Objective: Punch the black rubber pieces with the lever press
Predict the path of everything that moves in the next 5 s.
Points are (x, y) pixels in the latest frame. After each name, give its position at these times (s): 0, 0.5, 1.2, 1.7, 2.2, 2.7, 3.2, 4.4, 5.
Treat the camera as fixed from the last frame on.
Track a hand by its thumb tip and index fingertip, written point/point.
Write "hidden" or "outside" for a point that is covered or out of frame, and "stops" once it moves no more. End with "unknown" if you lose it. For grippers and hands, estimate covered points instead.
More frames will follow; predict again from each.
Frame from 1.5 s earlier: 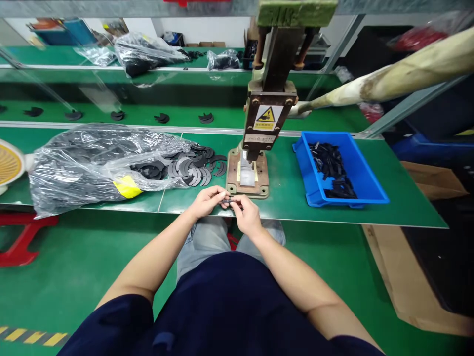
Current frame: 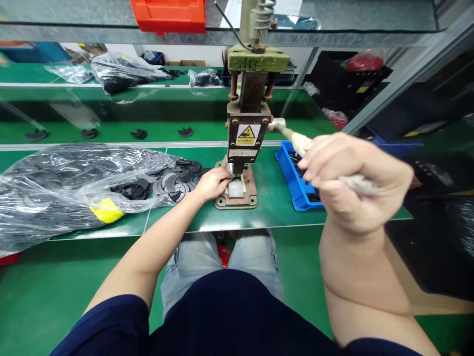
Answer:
tape-wrapped press lever: (315, 154) (291, 174) (290, 173) (288, 173) (286, 172) (288, 173) (287, 171) stops
black crescent piece: hidden hidden (208, 172) (221, 173) (228, 177) (230, 180) hidden hidden hidden
left hand: (229, 179)/(234, 180) (213, 170)/(218, 168) (206, 181)/(204, 180) (227, 174)/(216, 172) (235, 176)/(228, 173) (235, 172)/(230, 172) (207, 175)/(207, 165) (212, 173)/(211, 170) (225, 168)/(221, 174)
right hand: (322, 179)/(319, 185) (276, 207)/(280, 203) (280, 202)/(282, 207) stops

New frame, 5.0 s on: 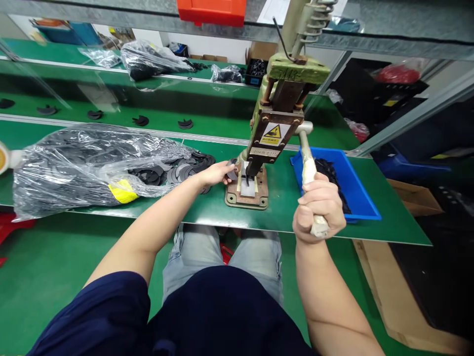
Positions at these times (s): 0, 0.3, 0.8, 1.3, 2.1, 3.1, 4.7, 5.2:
tape-wrapped press lever: (310, 175) (310, 176) (310, 174) (319, 167) (384, 118) stops
black rubber strip: (247, 177) (247, 177) (247, 177) (247, 177) (238, 197) (246, 198) hidden hidden
black crescent piece: (232, 166) (236, 172) (238, 177) (239, 176) (231, 193) (237, 195) hidden hidden
left hand: (242, 167)/(236, 171) (241, 174)/(233, 175) (245, 174)/(236, 175) (246, 173)/(240, 175) (240, 189)/(228, 192) (240, 187)/(229, 191) (213, 193)/(211, 189) (205, 189)/(202, 187)
right hand: (299, 205)/(303, 213) (301, 205)/(303, 212) (302, 205)/(304, 212) (329, 196)/(325, 198) unknown

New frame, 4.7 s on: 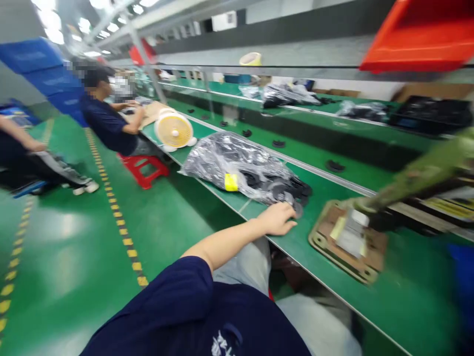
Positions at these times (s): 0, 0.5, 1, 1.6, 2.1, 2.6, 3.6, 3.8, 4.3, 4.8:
black rubber strip: hidden hidden outside (369, 272) (371, 281) (368, 239) hidden hidden hidden hidden
left hand: (296, 226)/(295, 221) (290, 218)/(288, 214) (292, 220)/(289, 218) (337, 272)/(344, 260) (340, 280)/(343, 275) (344, 231)/(344, 232) (283, 195)/(277, 189) (287, 213)/(282, 200) (303, 222)/(296, 210) (310, 219)/(298, 207)

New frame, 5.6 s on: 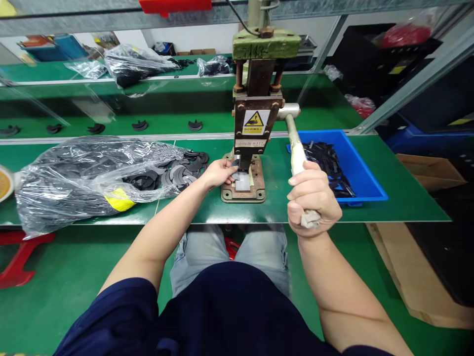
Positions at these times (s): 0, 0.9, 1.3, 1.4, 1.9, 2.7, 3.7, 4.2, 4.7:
tape-wrapped press lever: (299, 161) (299, 162) (298, 161) (299, 161) (299, 162) (297, 160) (299, 160) (302, 159) (370, 81)
black rubber strip: hidden (239, 170) (239, 170) (239, 170) (239, 170) (239, 170) (239, 170) (238, 170) (221, 177)
black crescent piece: hidden hidden hidden hidden (205, 171) (224, 165) (232, 167) (232, 168) (223, 177)
left hand: (240, 168)/(233, 170) (211, 160)/(210, 162) (198, 178)/(202, 168) (199, 178)/(203, 165) (200, 179)/(203, 171) (231, 169)/(221, 162) (237, 169)/(226, 170) (240, 169)/(231, 171) (228, 170)/(215, 177)
right hand: (287, 201)/(294, 208) (287, 202)/(293, 206) (286, 201)/(294, 206) (286, 201)/(293, 206) (287, 201)/(293, 206) (289, 201)/(294, 206) (292, 200)/(295, 206) (297, 197)/(298, 198) (265, 168)/(269, 161)

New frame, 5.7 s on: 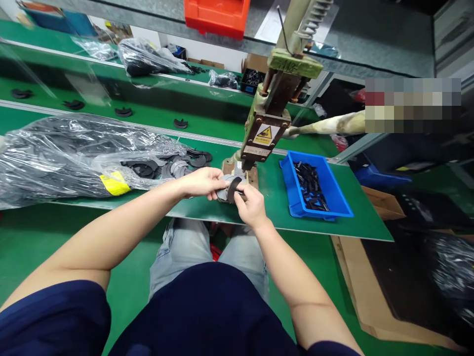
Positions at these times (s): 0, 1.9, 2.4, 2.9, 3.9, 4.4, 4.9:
tape-wrapped press lever: (355, 123) (355, 123) (355, 123) (355, 123) (355, 123) (355, 123) (337, 150)
black rubber strip: hidden hidden hidden hidden (260, 198) (244, 175) (245, 174)
left hand: (234, 186)/(221, 185) (196, 196)/(196, 193) (202, 187)/(201, 185) (212, 173)/(210, 169) (248, 207)/(249, 203) (233, 179)/(235, 179) (233, 177)/(239, 177)
right hand: (234, 193)/(232, 190) (295, 193)/(297, 190) unknown

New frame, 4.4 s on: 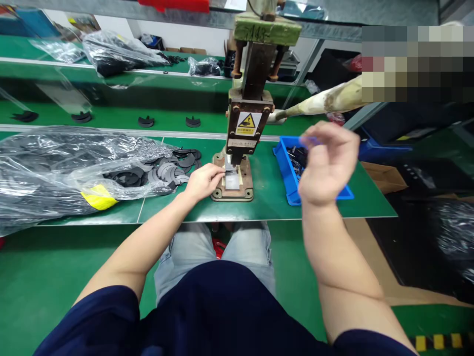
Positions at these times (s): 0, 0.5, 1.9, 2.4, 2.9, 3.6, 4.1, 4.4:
tape-wrapped press lever: (344, 97) (326, 132) (285, 162) stops
black crescent piece: hidden hidden (202, 164) (226, 168) (227, 173) hidden hidden hidden
left hand: (224, 176)/(226, 175) (224, 173)/(231, 172) (203, 170)/(199, 173) (232, 168)/(222, 170) (234, 171)/(230, 169) (189, 173)/(188, 168) (189, 171)/(183, 168) (197, 164)/(191, 162)
right hand: (311, 153)/(313, 138) (343, 147)/(325, 144) (277, 198)/(280, 204) stops

